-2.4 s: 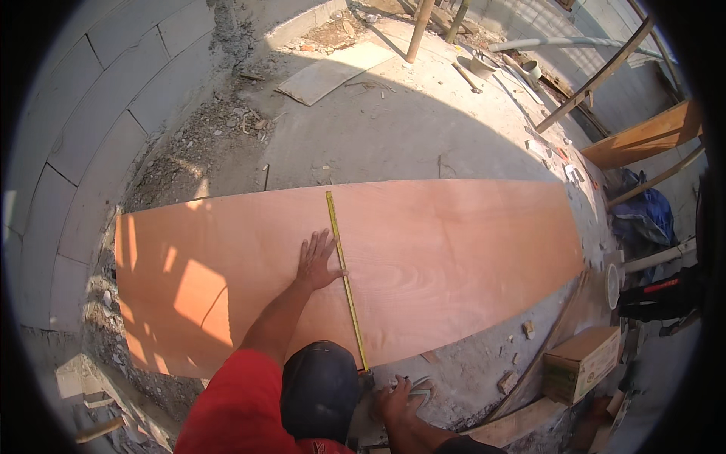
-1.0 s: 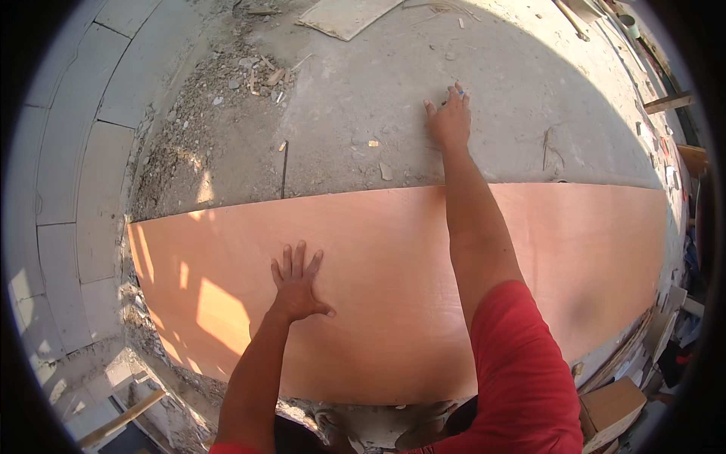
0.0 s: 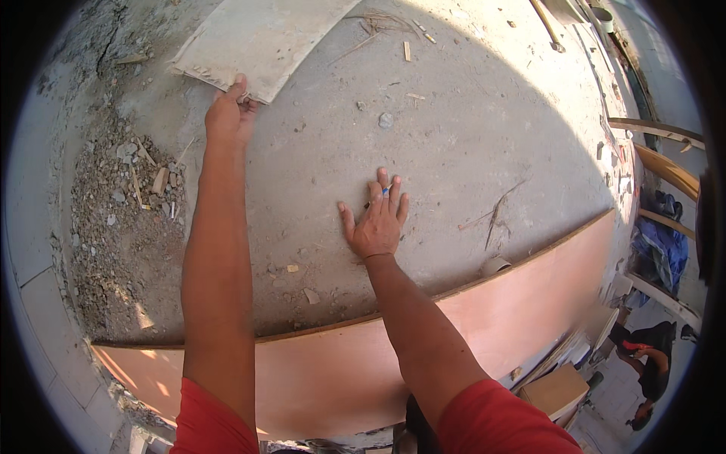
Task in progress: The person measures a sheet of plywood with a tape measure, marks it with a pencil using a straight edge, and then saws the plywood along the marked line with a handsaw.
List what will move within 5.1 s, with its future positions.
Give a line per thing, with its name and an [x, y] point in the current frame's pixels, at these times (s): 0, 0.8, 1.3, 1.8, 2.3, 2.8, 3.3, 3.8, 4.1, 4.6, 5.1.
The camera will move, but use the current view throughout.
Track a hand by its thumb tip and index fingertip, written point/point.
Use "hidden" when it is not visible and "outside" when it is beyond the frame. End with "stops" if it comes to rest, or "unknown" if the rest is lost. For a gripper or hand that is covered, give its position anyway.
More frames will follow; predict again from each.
grey straight-edge board: [267, 34] outside outside outside outside outside outside outside stops
tape measure: hidden hidden hidden hidden outside [376, 441] [383, 434] stops
blue pencil: [385, 192] [404, 335] [442, 405] [373, 448] outside [382, 448] [366, 452] stops
left hand: [242, 80]/[235, 79] [321, 421]/[303, 422] outside [281, 452]/[258, 441] [305, 448]/[281, 447] [312, 436]/[297, 428] [305, 433]/[286, 425] [315, 442]/[290, 434] stops
right hand: [344, 205]/[373, 181] [376, 344]/[414, 314] [417, 410]/[437, 403] outside/[369, 448] outside [377, 449]/[385, 445] [361, 453]/[364, 447] stops

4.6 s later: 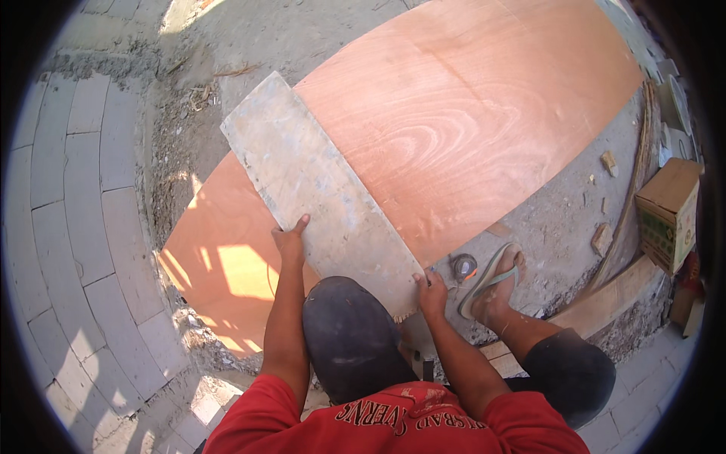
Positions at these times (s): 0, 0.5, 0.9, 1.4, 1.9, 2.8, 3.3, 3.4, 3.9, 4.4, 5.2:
grey straight-edge board: [320, 193] [320, 192] [321, 192] [324, 190] [325, 195] [330, 190] [304, 194] [298, 194] [300, 190] [318, 197] [326, 204]
blue pencil: [428, 279] [428, 278] [428, 278] [429, 276] [429, 281] [444, 274] [327, 116] [310, 105] [290, 92] [363, 196] [426, 300]
left hand: [308, 216]/[286, 222] [308, 216]/[285, 221] [309, 216]/[287, 222] [311, 214]/[289, 220] [310, 218]/[283, 224] [355, 223]/[310, 182] [338, 226]/[296, 184] [331, 225]/[292, 183] [335, 224]/[299, 182] [340, 222]/[303, 181] [288, 225]/[270, 232]
right hand: [416, 276]/[424, 272] [417, 275]/[424, 270] [417, 275]/[425, 271] [419, 273]/[426, 269] [419, 278]/[427, 273] [437, 274]/[444, 263] [324, 121]/[327, 119] [306, 111]/[310, 109] [287, 92]/[293, 90] [369, 200]/[371, 201] [421, 302]/[428, 298]

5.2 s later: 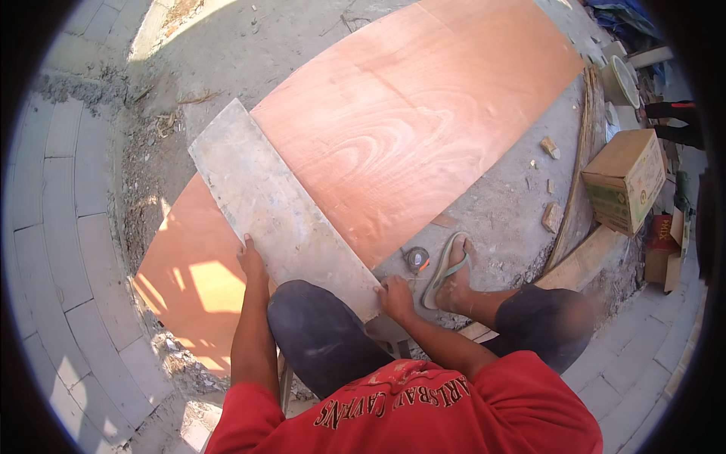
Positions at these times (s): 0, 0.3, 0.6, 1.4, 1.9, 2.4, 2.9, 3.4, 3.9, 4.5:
grey straight-edge board: [281, 210] [284, 182] [388, 77] [591, 322] [600, 296] [616, 275] stops
tape measure: [416, 259] [416, 259] [416, 259] [416, 259] [429, 260] [357, 374] [619, 289] hidden hidden outside
left hand: [250, 233]/[235, 242] [241, 201]/[255, 196] [334, 65]/[351, 66] [411, 248]/[410, 236] [436, 270]/[441, 249] [389, 388]/[410, 348] unknown
right hand: [377, 288]/[383, 284] [370, 248]/[387, 235] [517, 147]/[512, 147] [579, 358]/[572, 369] [604, 297]/[607, 292] [595, 262]/[581, 246] unknown

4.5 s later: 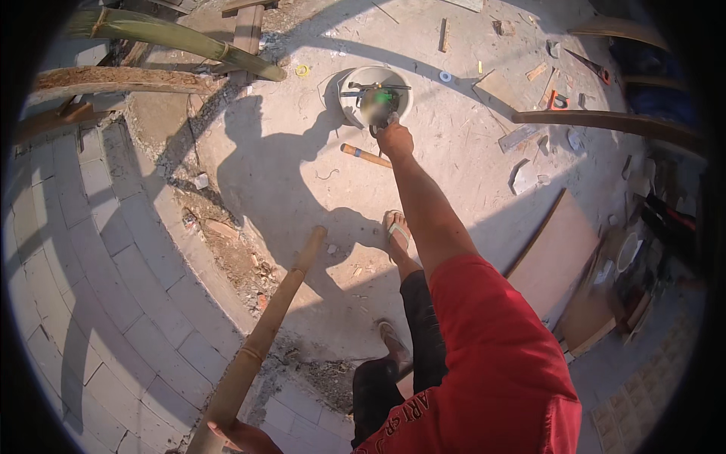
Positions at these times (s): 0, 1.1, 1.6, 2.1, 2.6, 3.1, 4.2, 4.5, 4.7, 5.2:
left hand: [212, 425]/[206, 413] [391, 437]/[383, 429] outside [467, 420]/[461, 415] [467, 432]/[462, 423] [469, 428]/[464, 419] [513, 440]/[508, 434] [509, 428]/[502, 422] [491, 416]/[482, 410] [510, 425]/[504, 419]
right hand: [380, 128]/[394, 124] outside outside outside outside outside outside outside outside outside

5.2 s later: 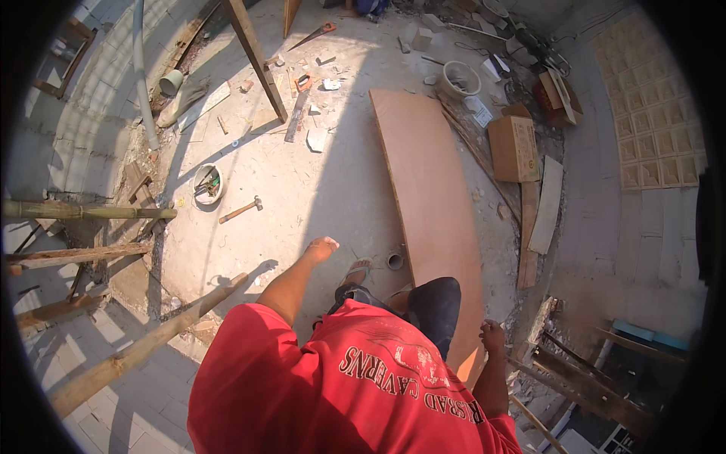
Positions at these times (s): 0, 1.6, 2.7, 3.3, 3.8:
handsaw with orange handle: [314, 35] [314, 35] [328, 20] outside outside
left hand: [337, 244]/[333, 246] outside unknown
right hand: [484, 323]/[484, 321] [346, 4]/[351, 3] [337, 6]/[337, 5] outside outside

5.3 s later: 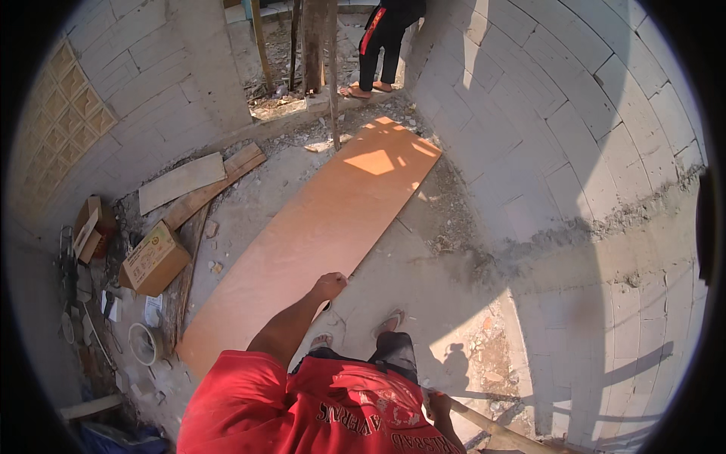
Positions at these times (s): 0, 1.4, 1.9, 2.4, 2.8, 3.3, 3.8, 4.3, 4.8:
large reddish plywood sheet: [312, 238] [331, 221] [333, 198] [323, 191] [323, 185] [324, 176] [324, 174] [321, 179] [317, 181]
handsaw with orange handle: [427, 400] [427, 249] [430, 214] [376, 188] [366, 204] [368, 217] [353, 207] [343, 194] [350, 197]
left hand: [345, 285]/[343, 286] [340, 252]/[342, 240] [325, 234]/[329, 216] [318, 206]/[315, 194] [338, 194]/[328, 197] [336, 187]/[325, 191] [333, 182]/[322, 187] [333, 186]/[321, 190] [316, 184]/[313, 183]
right hand: [429, 393]/[429, 402] [412, 263]/[415, 253] [422, 237]/[427, 227] [397, 201]/[400, 194] [379, 206]/[385, 205] [379, 216]/[382, 211] [371, 206]/[375, 203] [356, 198]/[359, 193] [359, 196]/[361, 191]

